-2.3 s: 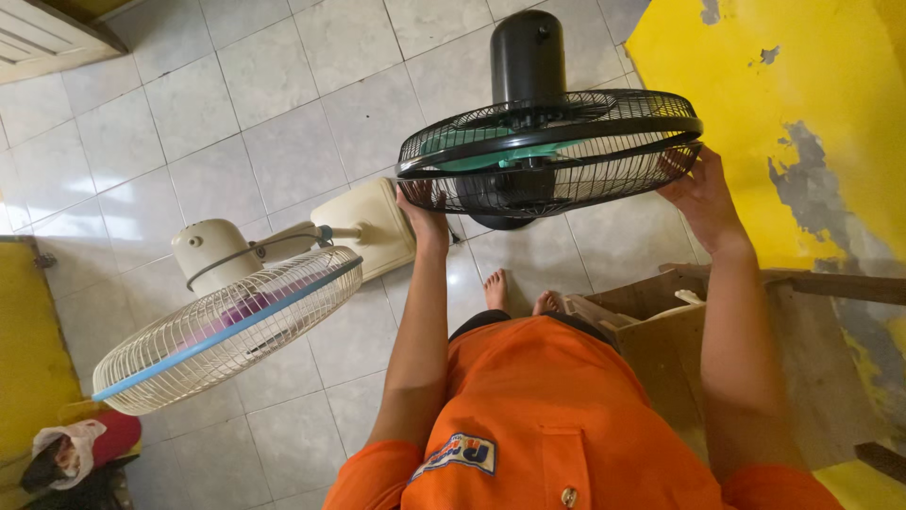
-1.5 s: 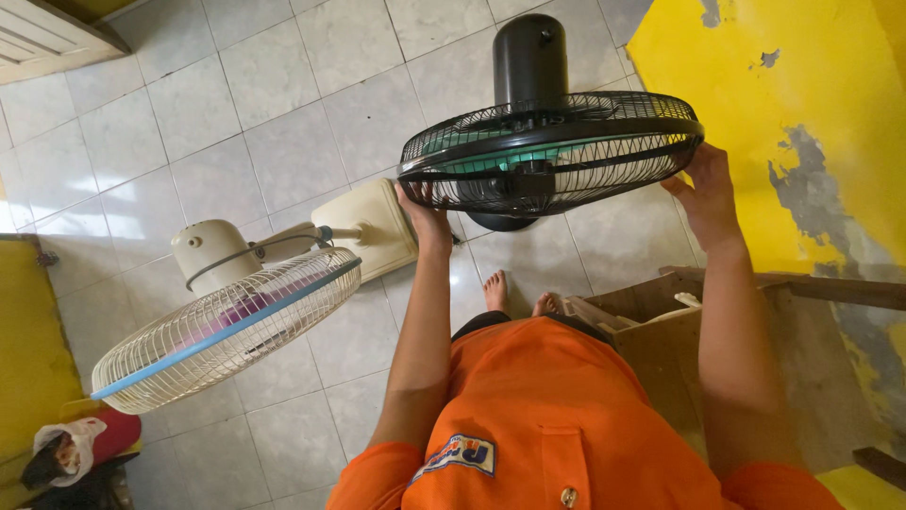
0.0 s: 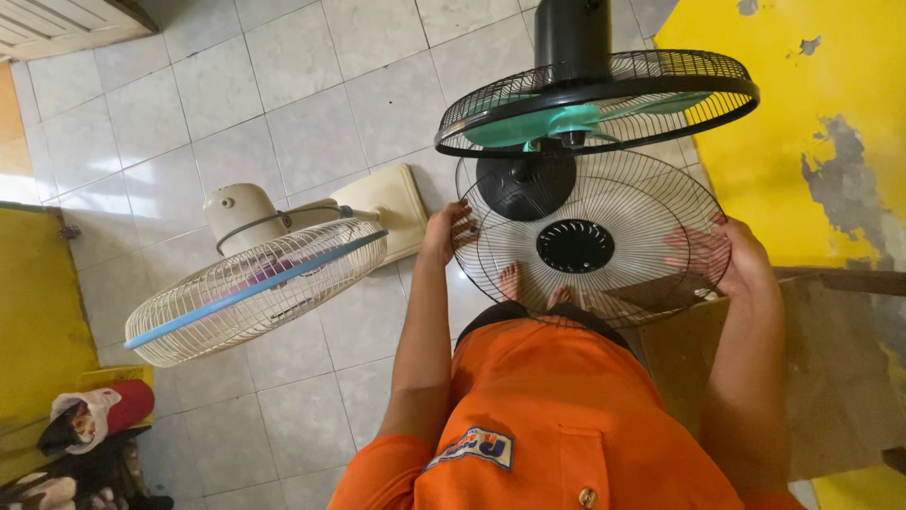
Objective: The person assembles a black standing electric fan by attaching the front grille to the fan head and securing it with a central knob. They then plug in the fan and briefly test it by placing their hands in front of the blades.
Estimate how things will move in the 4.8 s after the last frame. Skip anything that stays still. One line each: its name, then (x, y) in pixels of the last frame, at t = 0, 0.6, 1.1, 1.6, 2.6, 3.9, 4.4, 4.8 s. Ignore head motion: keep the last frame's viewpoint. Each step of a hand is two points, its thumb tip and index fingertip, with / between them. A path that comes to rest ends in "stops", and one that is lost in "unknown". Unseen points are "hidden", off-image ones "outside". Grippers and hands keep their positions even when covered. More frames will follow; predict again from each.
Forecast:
black wire front grille: (583, 241) (595, 246) (599, 243) (602, 239) (599, 242) (571, 211) (576, 186) (577, 175)
left hand: (458, 205)/(468, 203) (464, 159)/(463, 156) (467, 164)/(465, 158) (470, 167)/(465, 164) (438, 151)/(432, 140) (434, 182)/(465, 179) (425, 162)/(442, 147) (426, 159)/(444, 143)
right hand: (721, 227)/(710, 218) (725, 243)/(722, 238) (731, 239)/(724, 231) (735, 236)/(724, 223) (733, 235)/(726, 229) (734, 209)/(724, 152) (737, 162)/(715, 153) (730, 149)/(720, 144)

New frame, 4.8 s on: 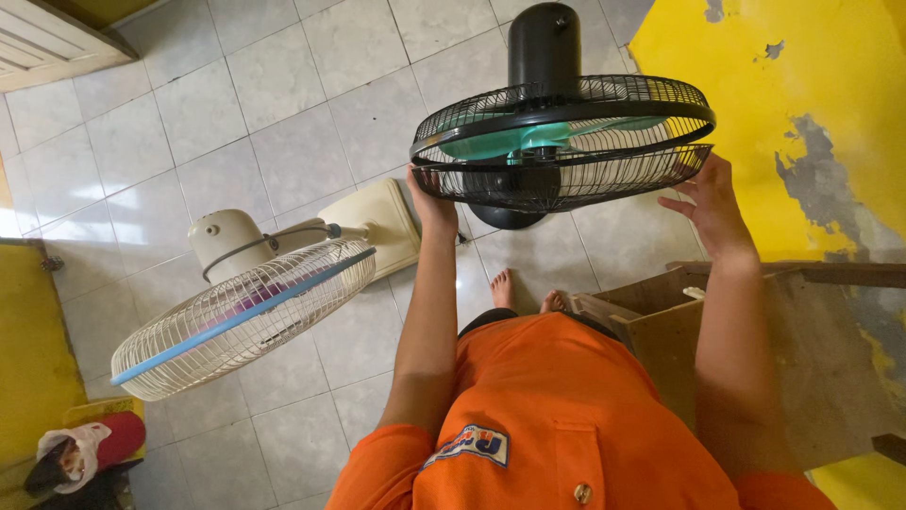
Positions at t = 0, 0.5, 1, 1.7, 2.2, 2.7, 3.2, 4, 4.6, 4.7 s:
left hand: (406, 170)/(424, 153) (403, 173)/(419, 153) (405, 176)/(410, 153) (406, 174)/(431, 152) (415, 197)/(413, 162) (412, 193)/(406, 163) (479, 205)/(415, 166) stops
right hand: (706, 157)/(696, 151) (701, 152)/(681, 141) (693, 156)/(695, 122) (696, 147)/(694, 131) (690, 153)/(698, 136) (694, 153)/(699, 135) (699, 152)/(709, 127) (642, 149)/(670, 88) (571, 141)/(572, 118) (572, 135)/(576, 122)

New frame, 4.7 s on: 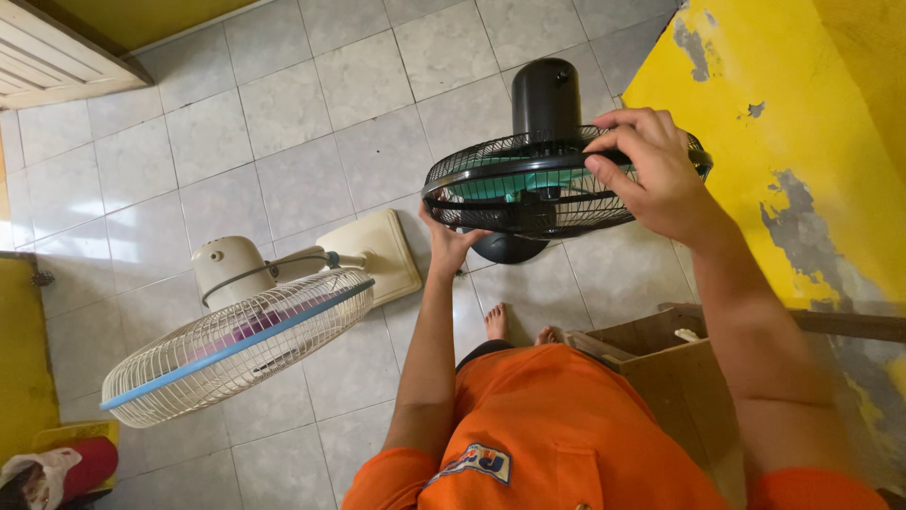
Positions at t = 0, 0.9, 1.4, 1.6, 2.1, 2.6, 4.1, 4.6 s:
left hand: (491, 232)/(431, 195) (491, 231)/(433, 199) (487, 227)/(431, 195) (489, 226)/(432, 194) (485, 224)/(430, 195) (485, 228)/(428, 196) (480, 232)/(438, 197) (404, 210)/(429, 192)
right hand: (591, 168)/(594, 157) (578, 198)/(586, 153) (693, 159)/(692, 132) (686, 165)/(691, 140) (683, 167)/(687, 158) (680, 152)/(709, 140) (679, 199)/(643, 186) (637, 213)/(633, 216)

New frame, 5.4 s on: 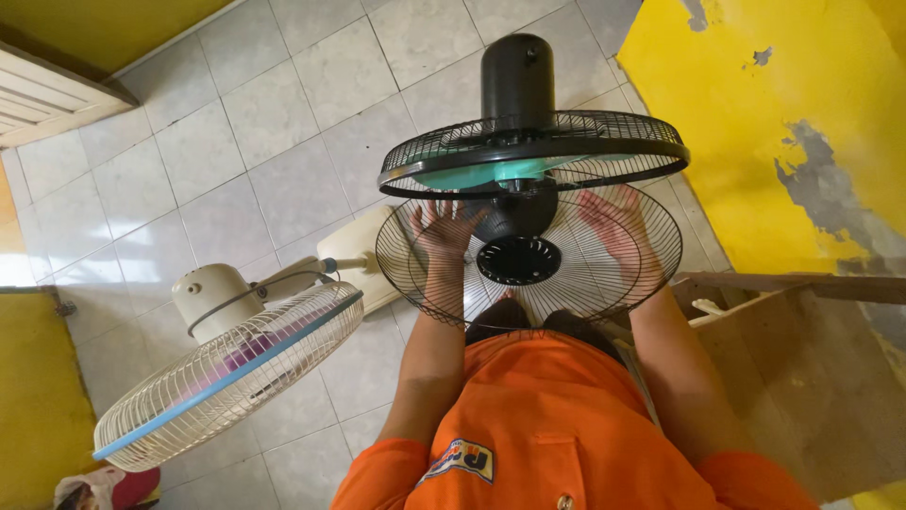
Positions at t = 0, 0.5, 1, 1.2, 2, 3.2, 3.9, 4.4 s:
black wire front grille: (524, 255) (525, 272) (519, 284) (509, 272) (511, 280) (521, 267) stops
left hand: (416, 209)/(434, 192) (407, 233)/(436, 210) (375, 242)/(388, 259) (366, 252)/(376, 266) (428, 221)/(430, 241) (440, 203)/(443, 213) (430, 202)/(435, 225) (385, 230)/(395, 244)
right hand: (606, 206)/(603, 191) (653, 200)/(624, 196) (617, 228)/(597, 228) (607, 191)/(612, 177) (591, 182)/(596, 176) (575, 188)/(580, 172) (574, 192)/(577, 180) (648, 242)/(631, 235)

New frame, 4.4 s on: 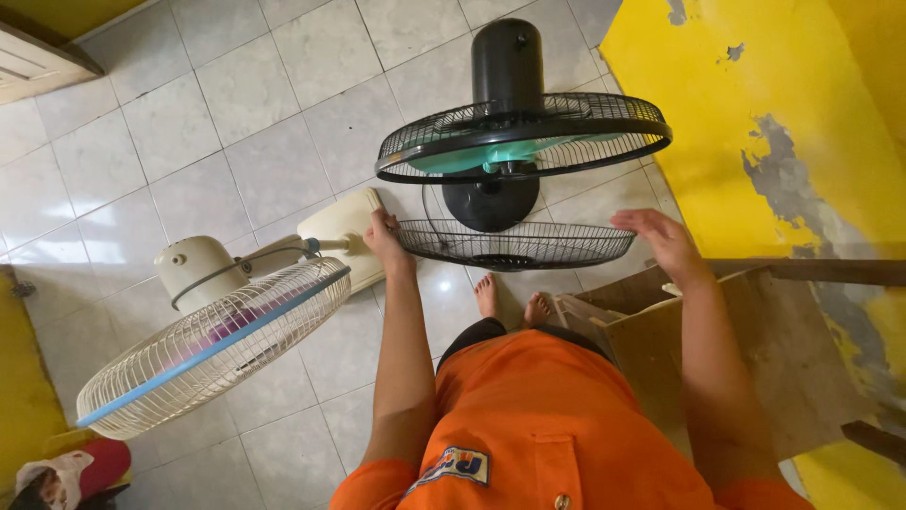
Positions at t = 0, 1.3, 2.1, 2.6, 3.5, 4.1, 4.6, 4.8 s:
black wire front grille: (510, 248) (522, 249) (525, 213) (527, 196) (526, 178) stops
left hand: (378, 209)/(388, 224) (365, 199)/(377, 220) (365, 180)/(377, 178) (369, 182)/(383, 180) (375, 180)/(384, 160) (372, 187)/(380, 160) (383, 189)/(388, 168) (382, 189)/(397, 169)
right hand: (639, 223)/(622, 217) (661, 201)/(657, 181) (635, 236)/(665, 193) (632, 208)/(666, 168) (638, 183)/(671, 149) (643, 175)/(677, 130) (631, 194)/(680, 138) (628, 190)/(686, 143)

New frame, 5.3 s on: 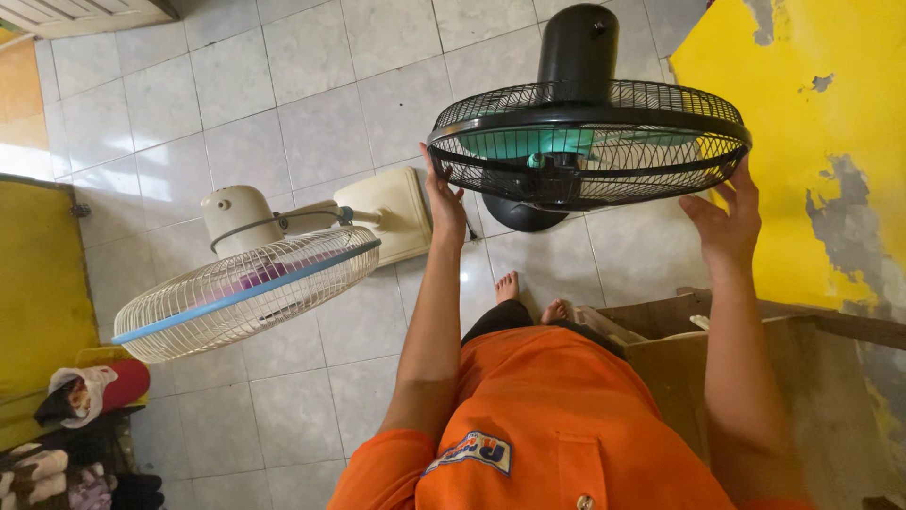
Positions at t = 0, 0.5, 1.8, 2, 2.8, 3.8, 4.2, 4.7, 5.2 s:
black wire front grille: (583, 176) (584, 175) (598, 179) (598, 179) (619, 186) (598, 184) (598, 179) (581, 175) (583, 178)
left hand: (427, 166)/(420, 145) (430, 170)/(439, 149) (430, 166)/(445, 152) (433, 174)/(441, 160) (456, 178)/(464, 171) (445, 174)/(450, 151) (433, 175)/(451, 153) (419, 183)/(441, 151) (427, 186)/(436, 153)
right hand: (686, 200)/(739, 157) (677, 205)/(739, 161) (658, 209)/(747, 160) (662, 209)/(748, 163) (692, 203)/(723, 147) (671, 204)/(713, 143) (673, 202)/(732, 151) (693, 188)/(725, 155) (716, 186)/(749, 152)

